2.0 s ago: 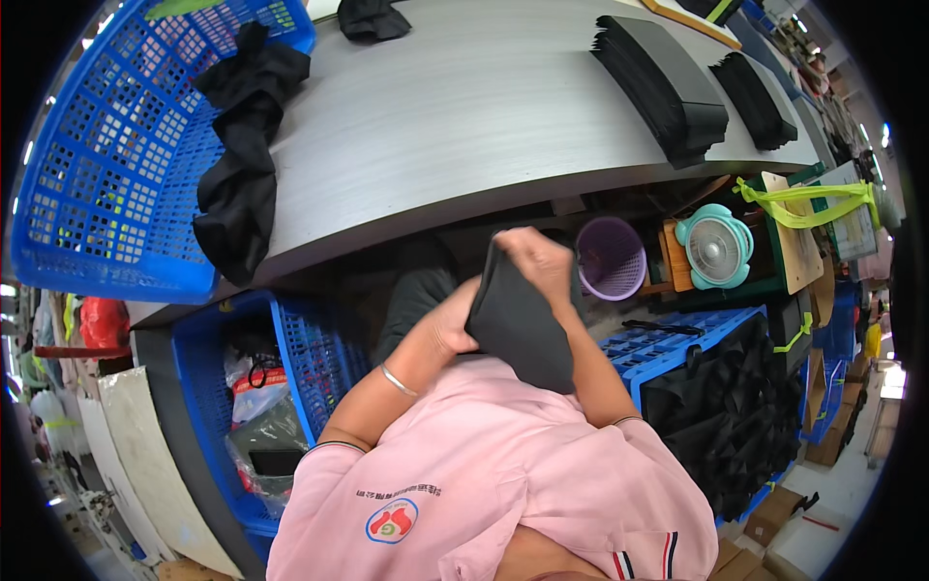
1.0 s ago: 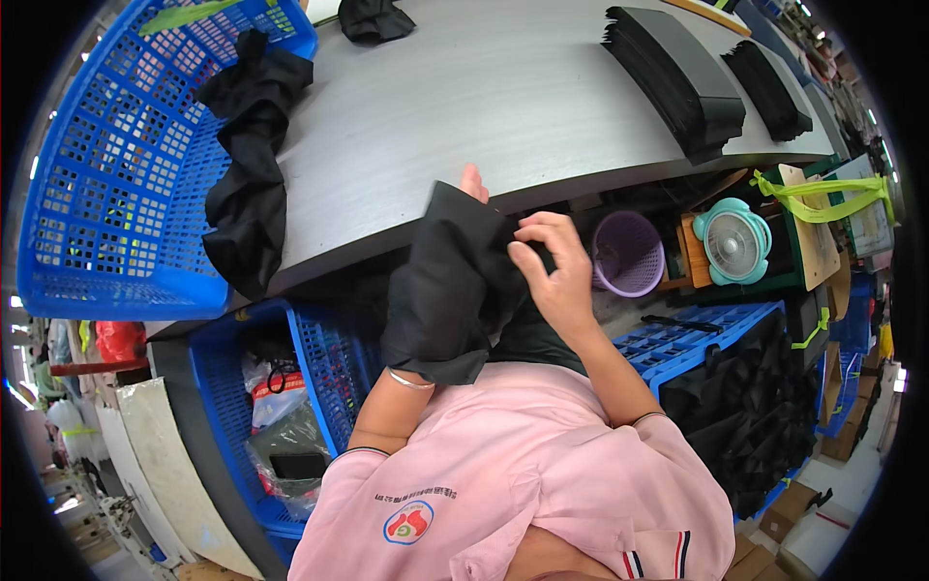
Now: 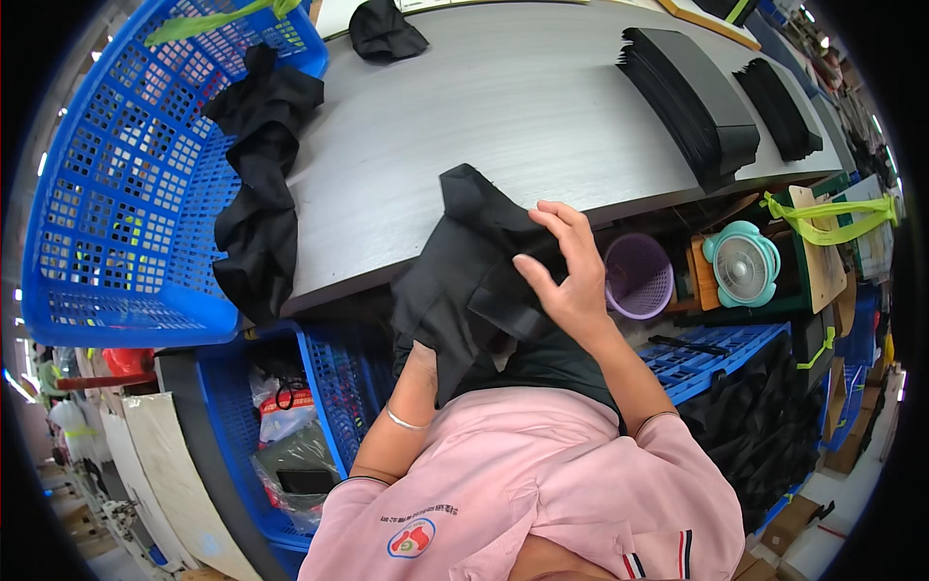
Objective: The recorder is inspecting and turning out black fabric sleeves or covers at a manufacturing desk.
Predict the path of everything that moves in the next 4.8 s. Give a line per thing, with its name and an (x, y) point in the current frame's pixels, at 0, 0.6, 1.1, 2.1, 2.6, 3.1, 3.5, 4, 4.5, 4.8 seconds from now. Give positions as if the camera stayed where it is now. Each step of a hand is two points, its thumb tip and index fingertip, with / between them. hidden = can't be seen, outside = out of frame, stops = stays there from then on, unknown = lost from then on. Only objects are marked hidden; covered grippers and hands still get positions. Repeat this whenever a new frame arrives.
black fabric cover with loop: (467, 276) (489, 175) (504, 143) (532, 187) (521, 188) (518, 152) (502, 148) (508, 145) (498, 127) (493, 122)
left hand: (448, 278)/(465, 246) (479, 246)/(485, 232) (456, 160)/(466, 151) (498, 220)/(510, 200) (494, 222)/(491, 201) (496, 204)/(474, 188) (450, 195)/(453, 149) (486, 136)/(478, 136) (470, 118)/(454, 109) (546, 214)/(548, 188)
right hand: (521, 261)/(537, 214) (558, 124)/(552, 116) (570, 196)/(546, 182) (594, 208)/(565, 202) (564, 228)/(528, 212) (559, 195)/(564, 192) (562, 205)/(578, 165) (514, 240)/(507, 226) (692, 97)/(699, 92) (672, 153)/(684, 137)

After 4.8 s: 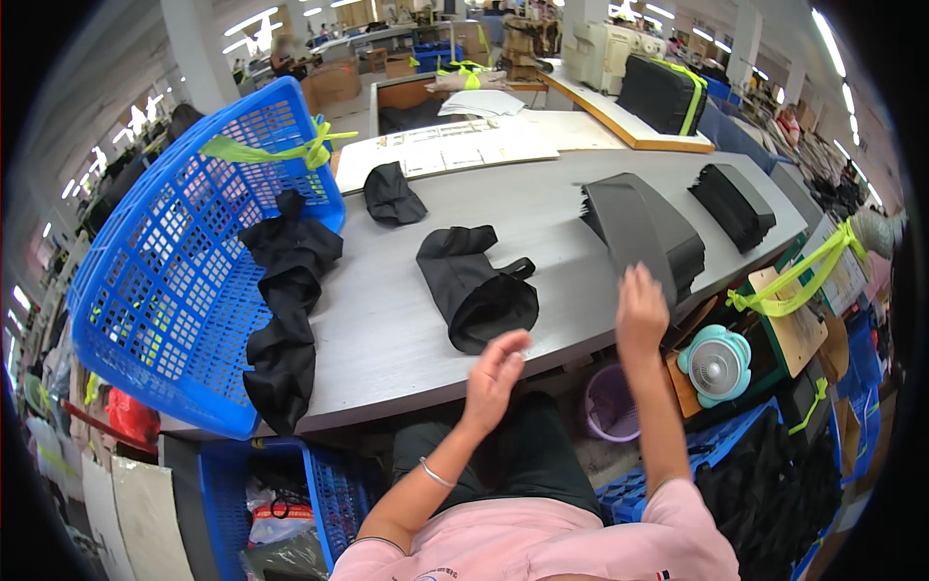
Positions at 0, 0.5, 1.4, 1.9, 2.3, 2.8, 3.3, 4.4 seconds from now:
black fabric cover with loop: (476, 288) (476, 288) (476, 288) (476, 288) (466, 287) (494, 296) (507, 337) (515, 337)
flat black insert panel: (631, 235) (545, 373) (485, 394) (542, 374) (515, 361) (532, 373) hidden hidden
left hand: (517, 357)/(519, 336) (490, 393)/(555, 397) (495, 410)/(510, 382) (481, 349)/(476, 331) (468, 341)/(481, 326) (509, 385)/(522, 385) (507, 407)/(508, 369) (522, 415)/(524, 374)
right hand: (624, 287)/(632, 272) (536, 455)/(537, 451) (532, 448)/(532, 433) (560, 416)/(566, 390) (538, 397)/(538, 370) (533, 395)/(532, 385) (522, 381)/(517, 362) (541, 359)/(528, 352)

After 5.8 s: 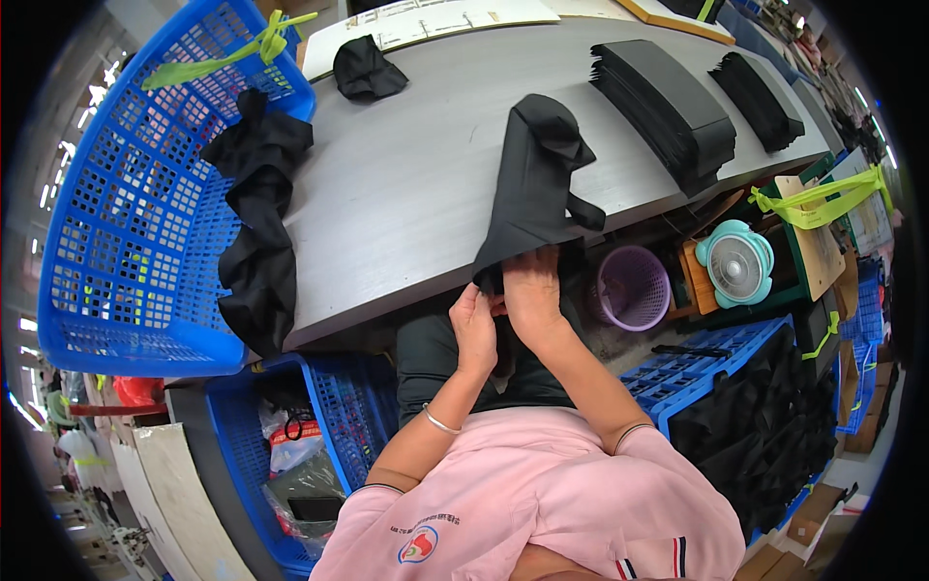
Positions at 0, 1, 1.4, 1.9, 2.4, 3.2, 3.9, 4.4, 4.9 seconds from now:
black fabric cover with loop: (534, 189) (522, 209) (525, 277) (519, 244) (515, 313) (538, 341) (735, 447) hidden hidden
left hand: (483, 289)/(492, 274) (501, 321)/(494, 318) (455, 285)/(468, 263) (485, 284)/(499, 277) (469, 316)/(475, 303) (496, 289)/(500, 273) (504, 297)/(507, 283) (486, 331)/(486, 320) (285, 313)/(265, 302)
right hand: (507, 266)/(505, 230) (499, 281)/(506, 276) (518, 358)/(518, 349) (506, 363)/(496, 355) (538, 327)/(539, 313) (558, 349)/(550, 339) (745, 465)/(751, 450) (682, 474)/(704, 477) (747, 444)/(760, 435)

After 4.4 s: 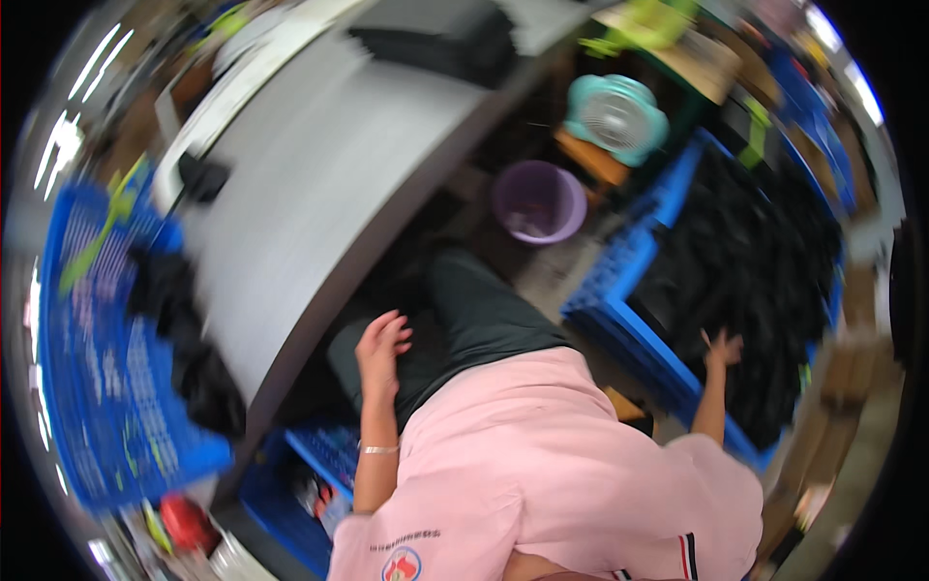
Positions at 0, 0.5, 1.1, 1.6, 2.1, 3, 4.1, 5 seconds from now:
black fabric cover with loop: (208, 385) (208, 385) (220, 378) (329, 266) (440, 254) (419, 203) (370, 272) (441, 317)
left hand: (395, 323)/(395, 314) (231, 400)/(213, 400) (230, 405)/(216, 404) (385, 308)/(371, 284) (385, 280)/(354, 264) (431, 286)/(420, 265) (326, 264)/(323, 268) (446, 330)/(468, 304)
right hand: (699, 337)/(724, 328) (739, 273)/(747, 257) (402, 311)/(376, 301) (336, 293)/(326, 286) (360, 199)/(358, 182) (389, 191)/(381, 178) (391, 260)/(367, 246) (364, 318)/(376, 324)

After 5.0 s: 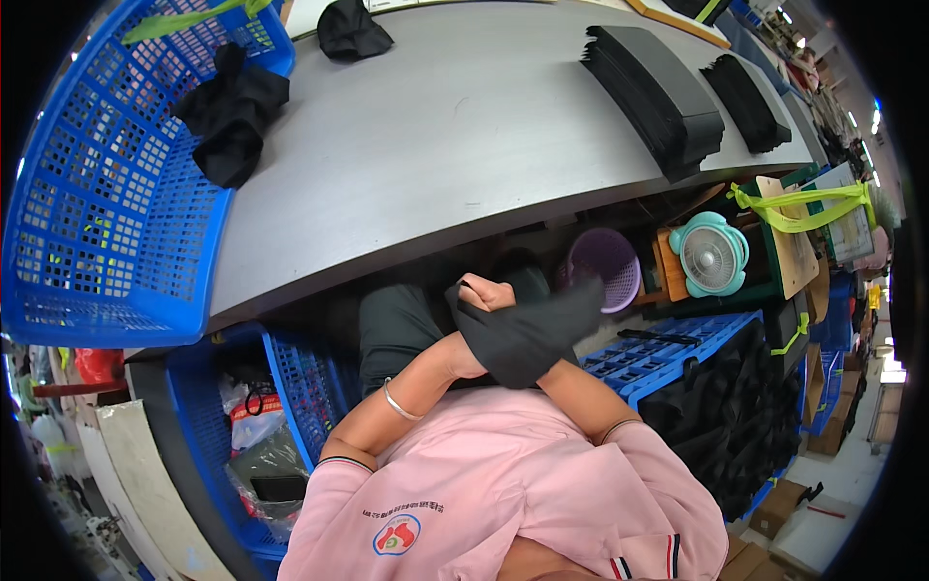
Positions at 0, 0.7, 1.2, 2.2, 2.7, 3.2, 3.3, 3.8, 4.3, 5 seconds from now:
black fabric cover with loop: (525, 334) (428, 267) (435, 301) (460, 308) (443, 293) (441, 194) (461, 164) (492, 158) (496, 169) (478, 139)
left hand: (521, 348)/(547, 336) (462, 268)/(456, 234) (435, 273)/(430, 240) (476, 297)/(478, 257) (474, 269)/(478, 234) (422, 263)/(419, 226) (442, 262)/(443, 230) (448, 218)/(450, 194) (463, 228)/(465, 218) (453, 180)/(459, 172)
right hand: (452, 287)/(456, 298) (524, 279)/(523, 271) (535, 279)/(531, 279) (534, 224)/(511, 219) (497, 273)/(492, 241) (537, 155)/(534, 153) (539, 132)/(533, 121) (537, 227)/(528, 210) (495, 240)/(491, 225) (510, 203)/(506, 191)

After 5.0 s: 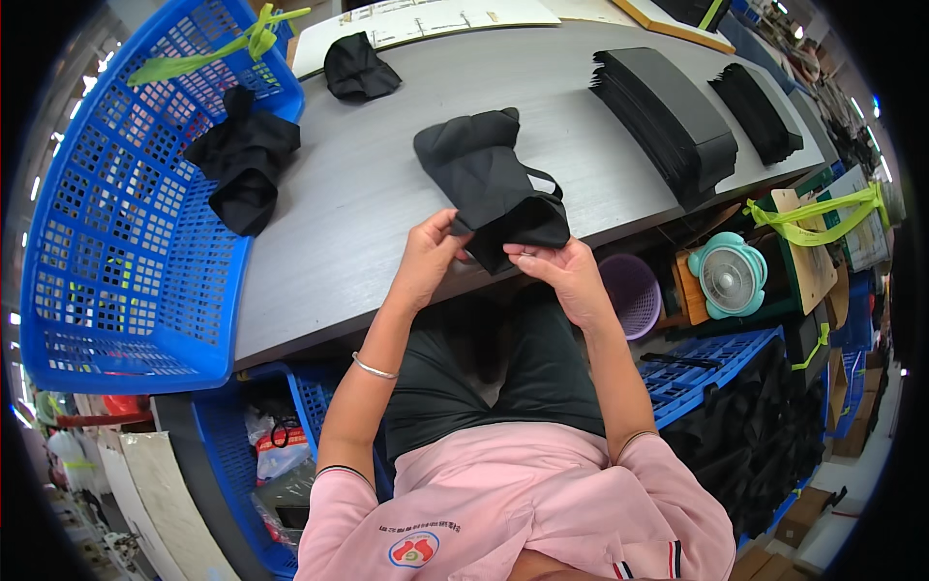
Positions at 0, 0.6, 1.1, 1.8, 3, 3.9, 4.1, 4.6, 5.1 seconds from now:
black fabric cover with loop: (491, 186) (496, 185) (513, 185) (466, 161) (466, 161) (469, 163) (470, 170) (507, 218) (542, 213)
flat black insert panel: (678, 94) (678, 94) (678, 94) (673, 91) (485, 287) (515, 276) (513, 273) hidden hidden
left hand: (468, 227)/(474, 218) (452, 232)/(457, 207) (487, 205)/(494, 181) (444, 186)/(433, 163) (517, 295)/(516, 282) (438, 244)/(446, 211) (482, 269)/(493, 252) (511, 338)/(548, 320) (519, 310)/(495, 251)
right hand: (526, 249)/(521, 237) (544, 247)/(552, 232) (538, 242)/(554, 248) (673, 126)/(684, 113) (540, 342)/(559, 317) (548, 310)/(547, 277) (537, 314)/(533, 277) (523, 303)/(524, 297) (565, 251)/(557, 232)

